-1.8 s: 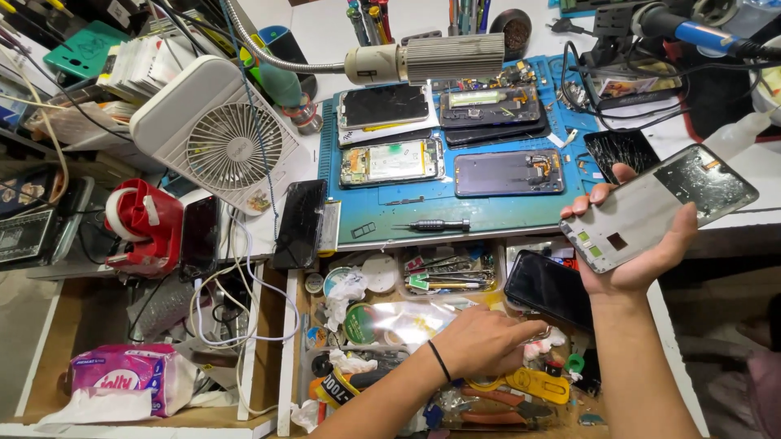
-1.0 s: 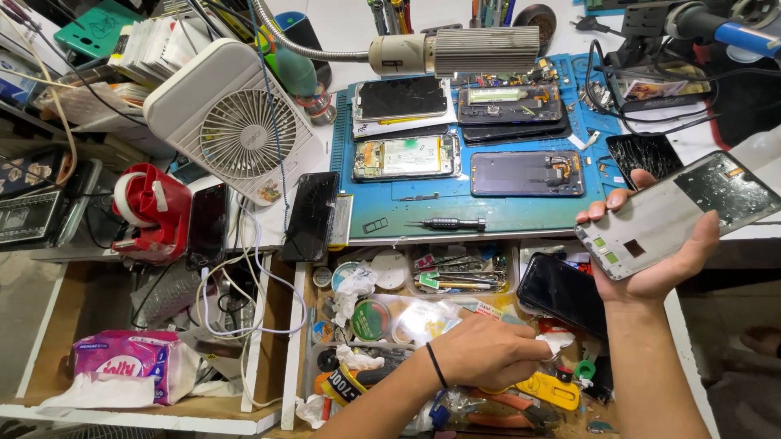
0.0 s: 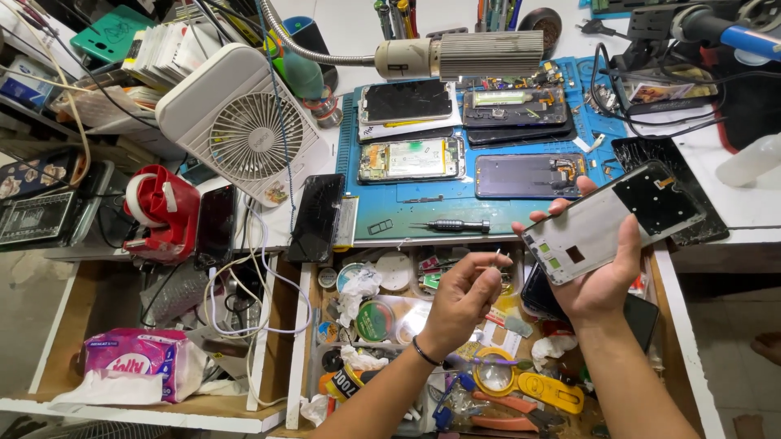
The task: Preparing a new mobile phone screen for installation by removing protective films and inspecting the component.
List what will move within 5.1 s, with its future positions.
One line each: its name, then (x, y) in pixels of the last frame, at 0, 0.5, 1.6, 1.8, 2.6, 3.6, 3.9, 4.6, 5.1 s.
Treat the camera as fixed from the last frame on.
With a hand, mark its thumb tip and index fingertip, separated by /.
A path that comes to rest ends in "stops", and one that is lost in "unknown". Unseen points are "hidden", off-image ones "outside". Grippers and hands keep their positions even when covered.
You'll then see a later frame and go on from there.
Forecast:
silver and black phone screen frame: (613, 222) (634, 245) (630, 270) (635, 269) (639, 272) (646, 300) (651, 301) (656, 304) (660, 306)
curved metal tweezers: (491, 263) (530, 300) (523, 289) (528, 296) (522, 298) (531, 302) (528, 302) (535, 307) (536, 305)
left hand: (496, 273)/(509, 264) (536, 305)/(536, 312) (527, 289)/(530, 298) (536, 300)/(530, 313) (522, 294)/(534, 308) (538, 309)/(539, 333) (534, 307)/(526, 333) (540, 313)/(538, 336) (542, 313)/(542, 333)
right hand: (632, 218)/(583, 187) (655, 256)/(610, 206) (638, 281)/(605, 220) (643, 280)/(615, 219) (643, 283)/(622, 217) (646, 316)/(630, 237) (652, 319)/(640, 240) (655, 322)/(646, 242) (658, 323)/(647, 239)

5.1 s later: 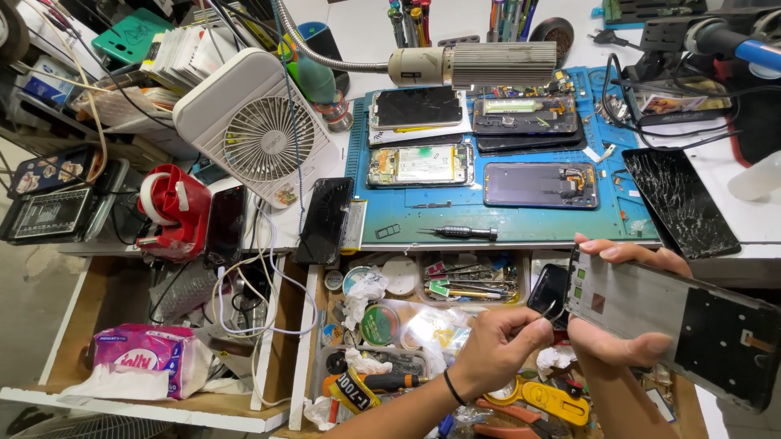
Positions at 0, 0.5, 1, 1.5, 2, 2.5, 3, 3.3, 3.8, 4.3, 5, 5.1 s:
silver and black phone screen frame: (670, 322) (659, 323) (664, 304) (644, 333) (657, 325) (663, 321) (665, 325) (669, 320) (641, 328) (638, 315) (672, 300) (671, 300)
curved metal tweezers: (543, 316) (544, 317) (490, 293) (506, 307) (517, 311) (540, 316) (542, 317) (547, 322) (515, 305) (523, 315) (536, 311) (536, 311)
left hand: (549, 324)/(548, 344) (550, 325)/(545, 347) (504, 294)/(505, 299) (540, 315)/(537, 320) (540, 317)/(542, 325) (538, 317)/(536, 340) (544, 321)/(533, 335) (549, 327)/(539, 346) (549, 317)/(535, 325) (536, 313)/(527, 328) stops
right hand: (667, 339)/(657, 253) (661, 338)/(637, 256) (681, 320)/(657, 244) (643, 360)/(613, 272) (663, 343)/(650, 264) (672, 347)/(671, 263) (667, 340)/(652, 263) (673, 333)/(657, 261) (639, 343)/(609, 269) (640, 325)/(614, 264) (679, 309)/(664, 243) (676, 310)/(661, 245)

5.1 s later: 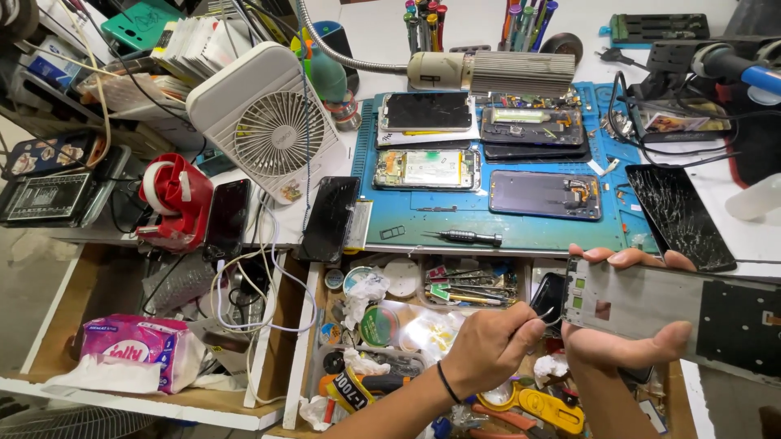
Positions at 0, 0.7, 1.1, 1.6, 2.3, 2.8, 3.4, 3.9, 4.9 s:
silver and black phone screen frame: (677, 312) (678, 316) (676, 316) (678, 319) (679, 327) (672, 333) (676, 336) (680, 337) (650, 343)
right hand: (683, 322)/(668, 258) (681, 325)/(664, 261) (678, 327)/(663, 262) (680, 326)/(665, 262) (677, 338)/(664, 271) (664, 345)/(654, 274) (669, 349)/(663, 275) (672, 346)/(668, 274) (644, 354)/(646, 284)

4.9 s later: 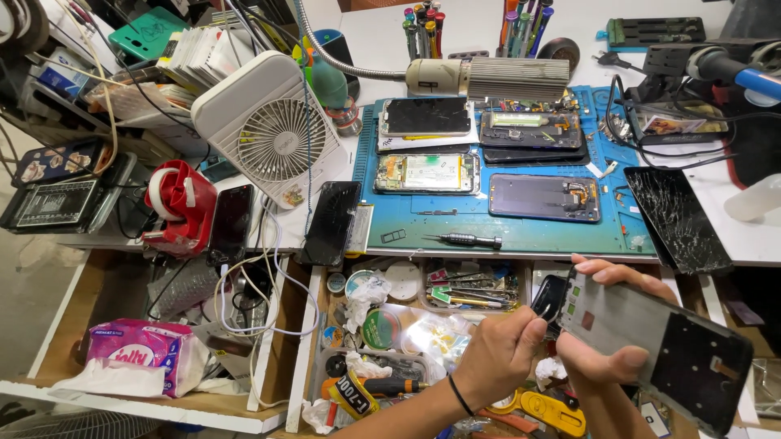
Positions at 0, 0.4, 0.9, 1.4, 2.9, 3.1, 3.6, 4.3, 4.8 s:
silver and black phone screen frame: (648, 341) (657, 339) (638, 339) (640, 338) (648, 322) (626, 323) (662, 326) (629, 328) (663, 318)
curved metal tweezers: (542, 318) (545, 320) (537, 309) (537, 309) (511, 304) (510, 301) (533, 310) (511, 293) (532, 313)
left hand: (541, 321)/(524, 346) (544, 323)/(532, 350) (534, 313)/(521, 337) (532, 313)/(521, 337) (546, 328)/(525, 326) (527, 308)/(518, 324) (525, 316)/(524, 325) (516, 292)/(505, 305) (529, 317)/(519, 328)
right hand: (642, 353)/(644, 283) (651, 345)/(651, 277) (634, 353)/(625, 281) (633, 347)/(622, 279) (653, 329)/(628, 266) (630, 329)/(601, 273) (660, 335)/(648, 272) (629, 334)/(604, 275) (666, 324)/(643, 260)

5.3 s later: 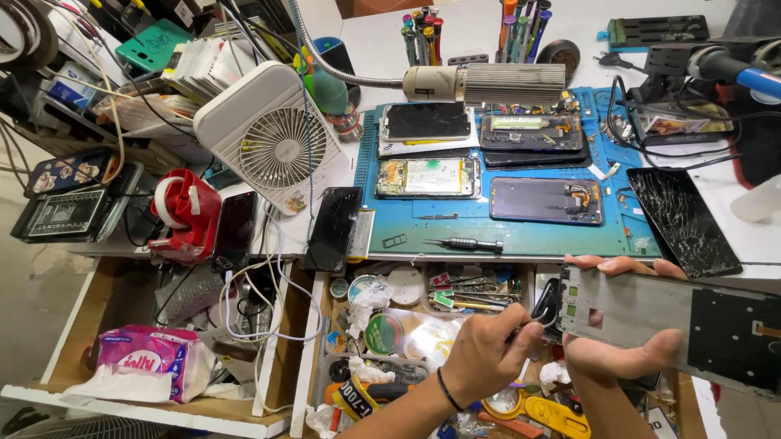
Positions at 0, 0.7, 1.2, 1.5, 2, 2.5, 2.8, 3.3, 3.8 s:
silver and black phone screen frame: (672, 322) (672, 323) (667, 322) (663, 328) (645, 330) (662, 333) stops
right hand: (673, 330)/(657, 265) (672, 330)/(654, 266) (671, 331)/(650, 265) (664, 331)/(646, 267) (645, 338)/(626, 273) (660, 338)/(647, 275) stops

